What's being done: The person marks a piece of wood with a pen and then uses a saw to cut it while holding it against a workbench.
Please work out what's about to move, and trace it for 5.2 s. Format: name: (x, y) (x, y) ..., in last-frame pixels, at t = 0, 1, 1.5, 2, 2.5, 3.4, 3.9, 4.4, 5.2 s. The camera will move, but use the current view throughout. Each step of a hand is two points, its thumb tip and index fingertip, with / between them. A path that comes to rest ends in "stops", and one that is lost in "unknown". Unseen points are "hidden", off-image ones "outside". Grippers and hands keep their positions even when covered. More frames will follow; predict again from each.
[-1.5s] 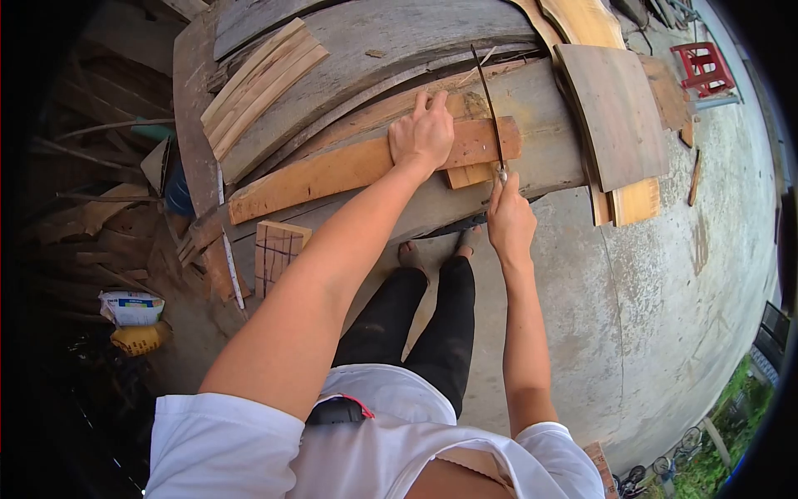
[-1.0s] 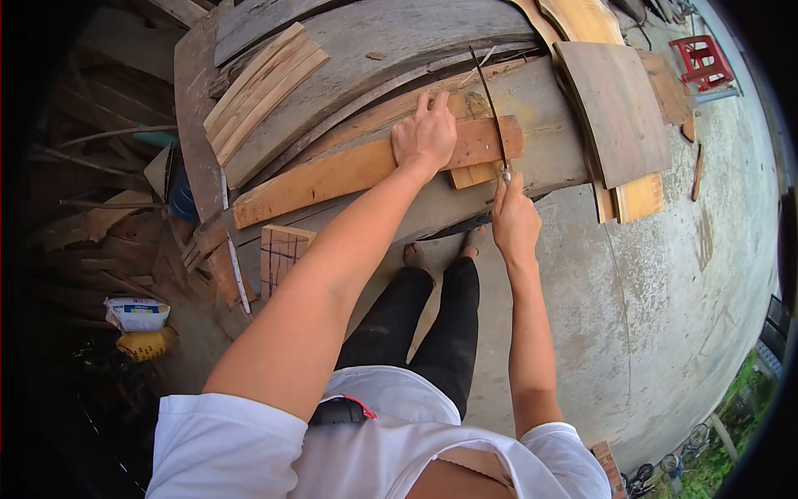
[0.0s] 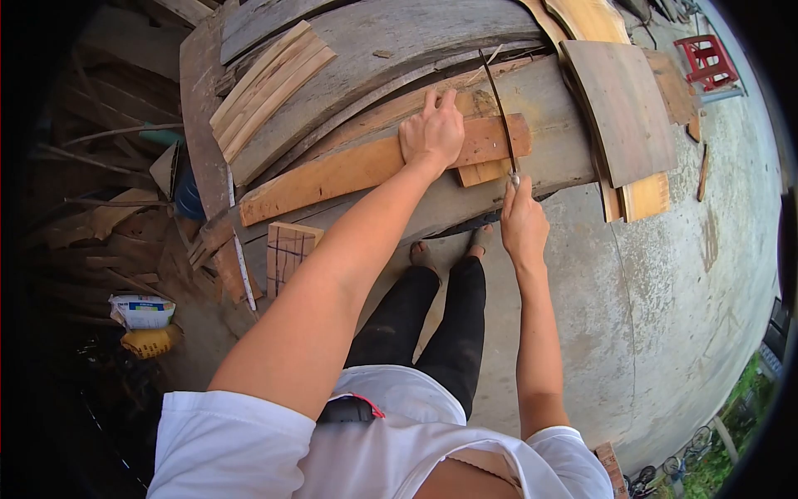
hacksaw with dark metal frame: (505, 125) (509, 137) (510, 146) (512, 153) (511, 156) (508, 138) (507, 133) (509, 135) (503, 118)
right hand: (509, 190)/(519, 196) (510, 198)/(518, 202) (510, 210)/(519, 215) (510, 217)/(517, 222) (510, 215)/(518, 219) (510, 203)/(519, 203) (509, 193)/(517, 196) (510, 203)/(518, 207) (509, 187)/(518, 192)

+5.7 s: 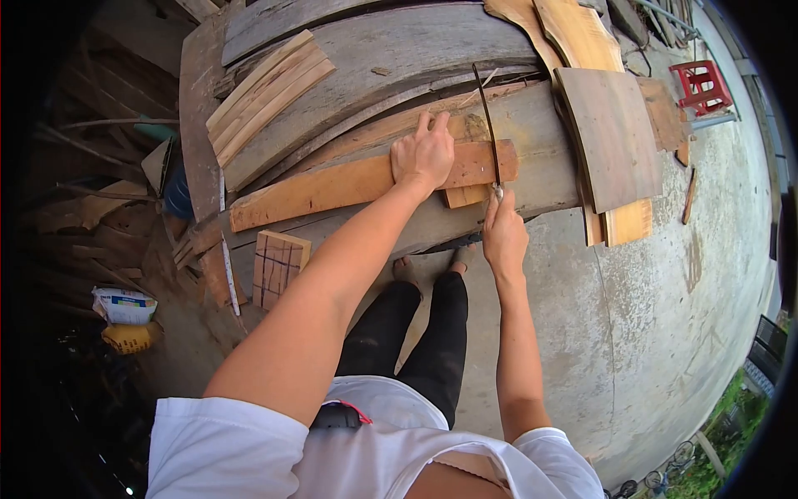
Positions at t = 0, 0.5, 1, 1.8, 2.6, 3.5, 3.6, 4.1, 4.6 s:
hacksaw with dark metal frame: (493, 137) (493, 140) (494, 146) (497, 176) (498, 194) (495, 158) (498, 184) (500, 199) (501, 209)
right hand: (492, 203)/(501, 205) (493, 202)/(502, 205) (493, 210)/(502, 213) (494, 233)/(502, 238) (493, 247)/(500, 252) (493, 222)/(501, 228) (494, 243)/(501, 249) (493, 250)/(499, 255) (494, 263)/(500, 266)

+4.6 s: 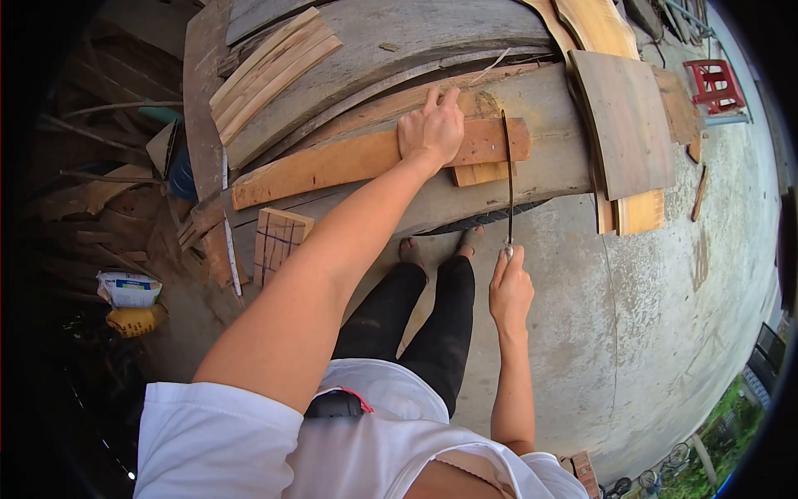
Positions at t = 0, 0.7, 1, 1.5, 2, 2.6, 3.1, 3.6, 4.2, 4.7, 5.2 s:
hacksaw with dark metal frame: (511, 190) (503, 113) (512, 185) (513, 185) (511, 178) (506, 129) (503, 115) (504, 120) (510, 162) (509, 167) (510, 174)
right hand: (503, 245)/(509, 249) (504, 182)/(512, 189) (503, 241)/(509, 245) (503, 241)/(510, 244) (505, 235)/(511, 240) (503, 200)/(510, 204) (503, 186)/(511, 191) (505, 190)/(513, 194) (503, 225)/(511, 229) (503, 228)/(510, 232) (502, 232)/(509, 238)

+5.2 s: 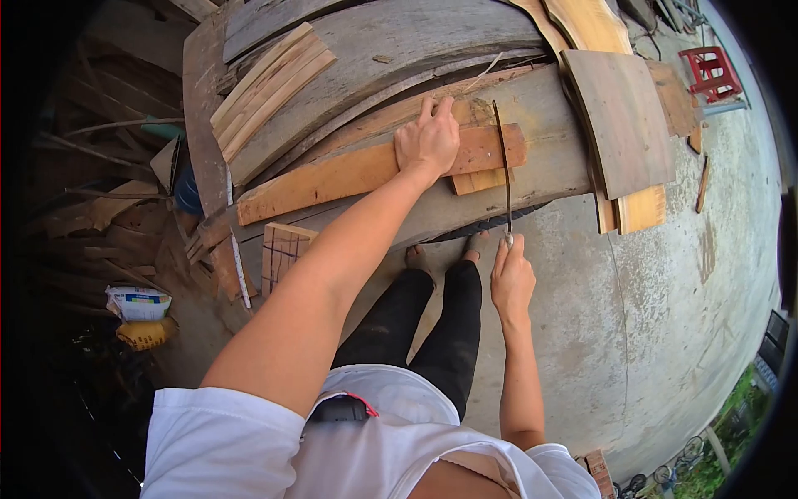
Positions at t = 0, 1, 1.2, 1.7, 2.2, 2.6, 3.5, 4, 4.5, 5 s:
hacksaw with dark metal frame: (507, 180) (508, 185) (500, 132) (501, 130) (500, 131) (505, 158) (508, 187) (509, 180) (507, 170) (504, 149)
right hand: (502, 238)/(509, 243) (502, 237)/(509, 241) (501, 201)/(510, 205) (501, 200)/(509, 203) (501, 199)/(510, 203) (503, 215)/(512, 219) (503, 243)/(510, 248) (503, 233)/(511, 240) (502, 218)/(510, 222) (502, 206)/(511, 212)

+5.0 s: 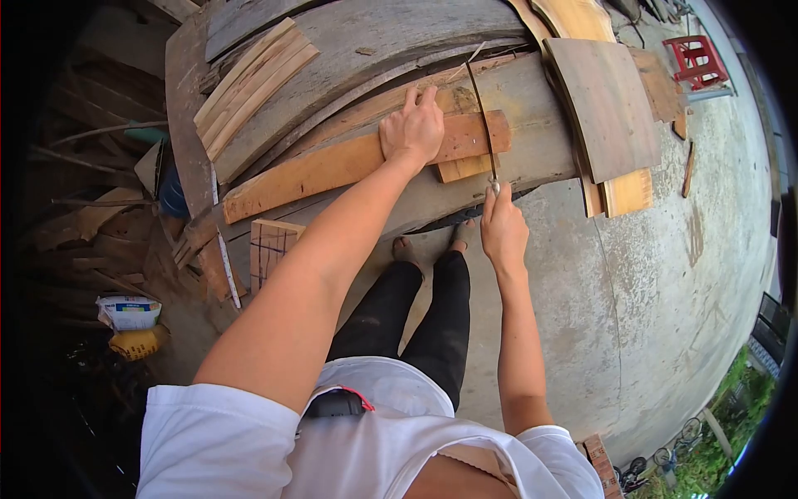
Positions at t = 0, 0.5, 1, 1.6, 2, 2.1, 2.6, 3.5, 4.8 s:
hacksaw with dark metal frame: (489, 136) (487, 127) (483, 118) (488, 131) (484, 114) (488, 135) (488, 135) (483, 117) (488, 133)

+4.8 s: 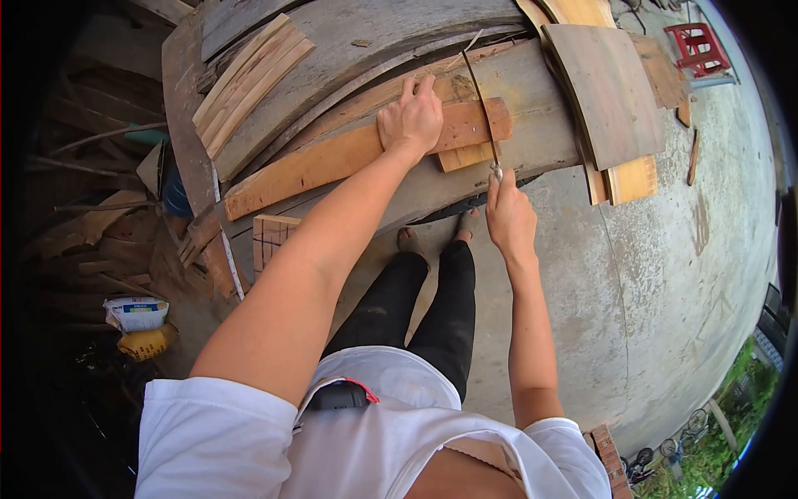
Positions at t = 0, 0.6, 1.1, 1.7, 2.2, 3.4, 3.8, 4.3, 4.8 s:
hacksaw with dark metal frame: (487, 121) (481, 104) (484, 110) (494, 151) (496, 160) (483, 107) (488, 125) (487, 123) (483, 103)
right hand: (493, 177)/(501, 182) (492, 172)/(500, 178) (491, 177)/(499, 181) (495, 211)/(502, 217) (496, 216)/(503, 223) (490, 173)/(498, 178) (491, 186)/(499, 192) (491, 187)/(498, 193) (490, 172)/(498, 178)

